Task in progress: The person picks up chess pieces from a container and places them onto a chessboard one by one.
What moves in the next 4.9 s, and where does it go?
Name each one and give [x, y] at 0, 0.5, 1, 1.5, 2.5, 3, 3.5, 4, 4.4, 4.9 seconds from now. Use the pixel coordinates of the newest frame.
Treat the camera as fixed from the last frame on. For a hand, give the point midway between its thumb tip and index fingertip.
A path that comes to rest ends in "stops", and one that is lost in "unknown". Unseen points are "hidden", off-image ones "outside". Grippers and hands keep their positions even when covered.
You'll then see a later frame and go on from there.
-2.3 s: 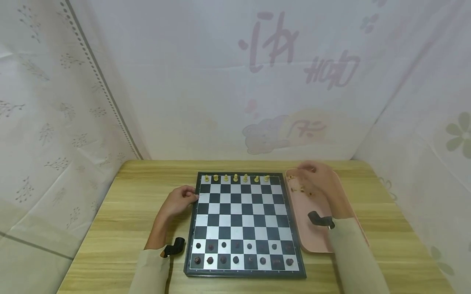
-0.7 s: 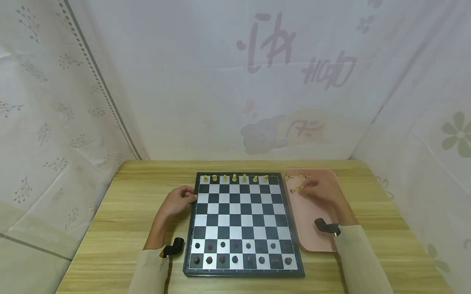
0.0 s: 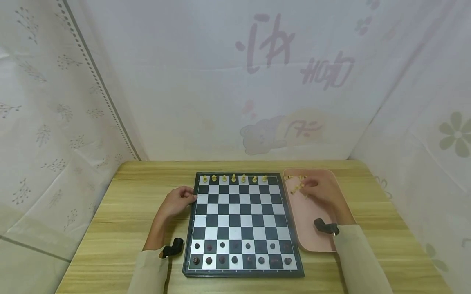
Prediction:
cream chess rook: [302, 185] [303, 183] [299, 180] [286, 173] [274, 178] stops
right hand: [311, 187] [311, 185] [308, 181] [294, 175] [282, 179] [282, 180] [298, 174] [309, 180] [306, 184] [306, 186]

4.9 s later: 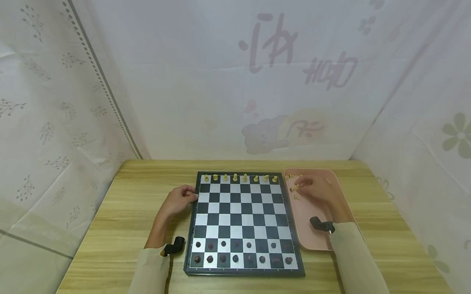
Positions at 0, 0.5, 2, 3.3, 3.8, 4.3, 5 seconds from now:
cream chess pawn: [297, 186] [297, 187] [266, 171] [213, 184] [207, 186] stops
right hand: [308, 186] [307, 188] [274, 174] [222, 186] [215, 188] [214, 189] [239, 180]

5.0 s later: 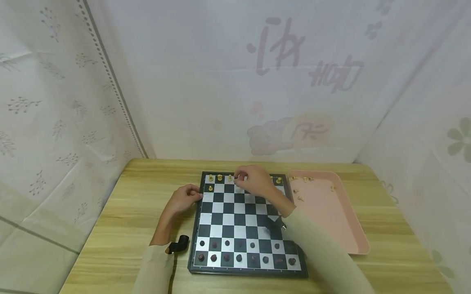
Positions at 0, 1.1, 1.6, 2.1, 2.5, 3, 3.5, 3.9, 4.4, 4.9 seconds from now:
cream chess pawn: [296, 191] [296, 191] [294, 190] [294, 190] [295, 188] [295, 183] [292, 181] [280, 179] [262, 176] [240, 178]
right hand: [243, 180] [310, 184] [308, 192] [304, 192] [305, 190] [305, 186] [299, 181] [290, 182] [271, 179] [249, 182]

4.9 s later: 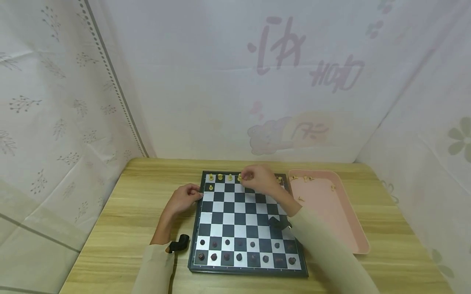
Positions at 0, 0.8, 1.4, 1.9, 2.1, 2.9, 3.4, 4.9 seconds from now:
cream chess pawn: [240, 177] [221, 185] stops
cream chess pawn: [301, 199] [301, 199] [301, 199] [301, 199] [301, 199] [301, 199] [301, 197] [304, 182]
right hand: [250, 181] [231, 189] [229, 187] [246, 176] [262, 172] [307, 179] [310, 197] [314, 185]

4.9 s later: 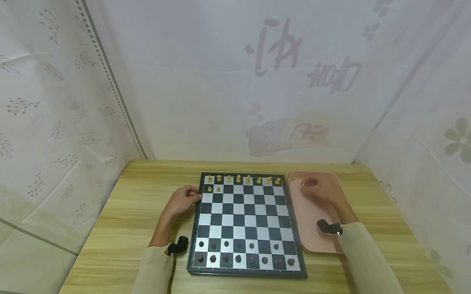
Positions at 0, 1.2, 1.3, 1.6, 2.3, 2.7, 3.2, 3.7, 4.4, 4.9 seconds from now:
cream chess pawn: [302, 183] [273, 178] [270, 178] [259, 181] [237, 183] [231, 186] stops
right hand: [313, 186] [282, 182] [280, 182] [266, 184] [245, 184] [239, 189] [237, 190] [245, 187] [302, 171] [314, 176]

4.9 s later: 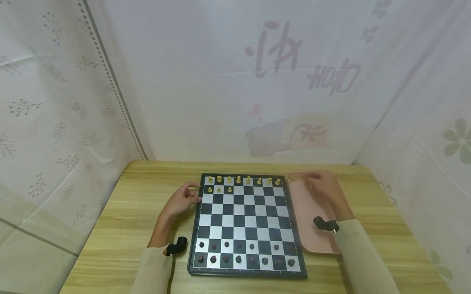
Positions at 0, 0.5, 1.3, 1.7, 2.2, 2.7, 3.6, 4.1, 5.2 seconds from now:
cream chess pawn: [304, 180] [305, 181] [307, 182] [307, 182] [305, 181] [303, 178] [283, 173] [264, 177] [241, 188]
right hand: [314, 176] [317, 179] [318, 182] [318, 183] [316, 182] [313, 180] [291, 174] [272, 179] [249, 192]

